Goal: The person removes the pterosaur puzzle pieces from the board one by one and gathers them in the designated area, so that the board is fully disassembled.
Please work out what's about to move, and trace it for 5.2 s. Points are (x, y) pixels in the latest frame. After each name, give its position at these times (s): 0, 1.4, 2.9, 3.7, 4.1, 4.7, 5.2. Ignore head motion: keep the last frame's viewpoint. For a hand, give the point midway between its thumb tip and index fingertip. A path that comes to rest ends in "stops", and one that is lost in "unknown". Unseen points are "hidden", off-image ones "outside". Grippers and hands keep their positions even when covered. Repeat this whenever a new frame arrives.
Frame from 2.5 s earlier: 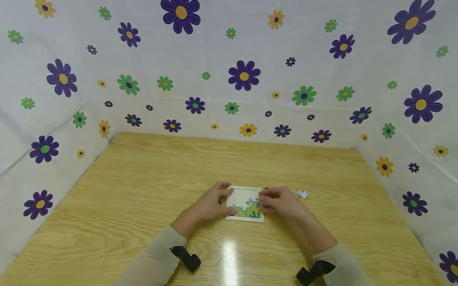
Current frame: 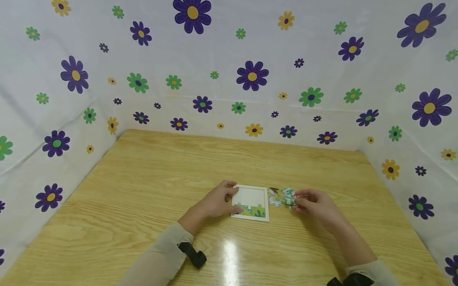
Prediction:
teal and white puzzle piece: (291, 200) (307, 205) hidden (309, 205) stops
right hand: (294, 195) (308, 203) (281, 198) (249, 200) (241, 202) stops

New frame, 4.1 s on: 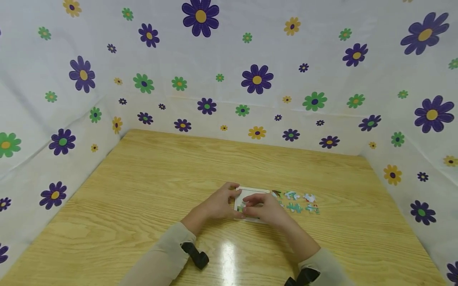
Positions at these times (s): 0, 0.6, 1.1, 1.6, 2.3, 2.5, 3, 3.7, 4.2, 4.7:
green puzzle corner piece with dark purple patch: (240, 210) (241, 210) (242, 209) (244, 208) (263, 207) (268, 209) (276, 215) (275, 217) hidden hidden
right hand: (244, 204) (242, 205) (243, 204) (245, 200) (266, 204) (271, 206) (276, 210) (278, 215) (266, 207) (256, 211)

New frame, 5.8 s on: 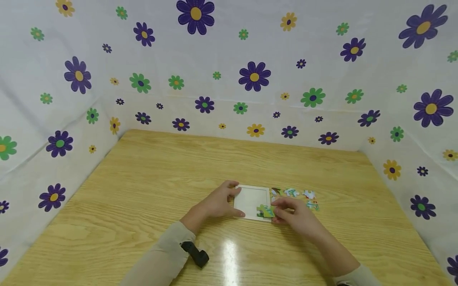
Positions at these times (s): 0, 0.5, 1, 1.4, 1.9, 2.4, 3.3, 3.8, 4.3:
green puzzle edge piece with light blue patch: (267, 211) (283, 213) (293, 216) (294, 216) (293, 216) hidden hidden hidden hidden
green puzzle corner piece with leaf pattern: (262, 211) (262, 211) (262, 211) (262, 211) (262, 211) (262, 211) (261, 211) (264, 211) (276, 208)
right hand: (272, 206) (285, 206) (295, 210) (296, 212) (296, 214) (283, 207) (261, 208) (266, 204) (278, 203)

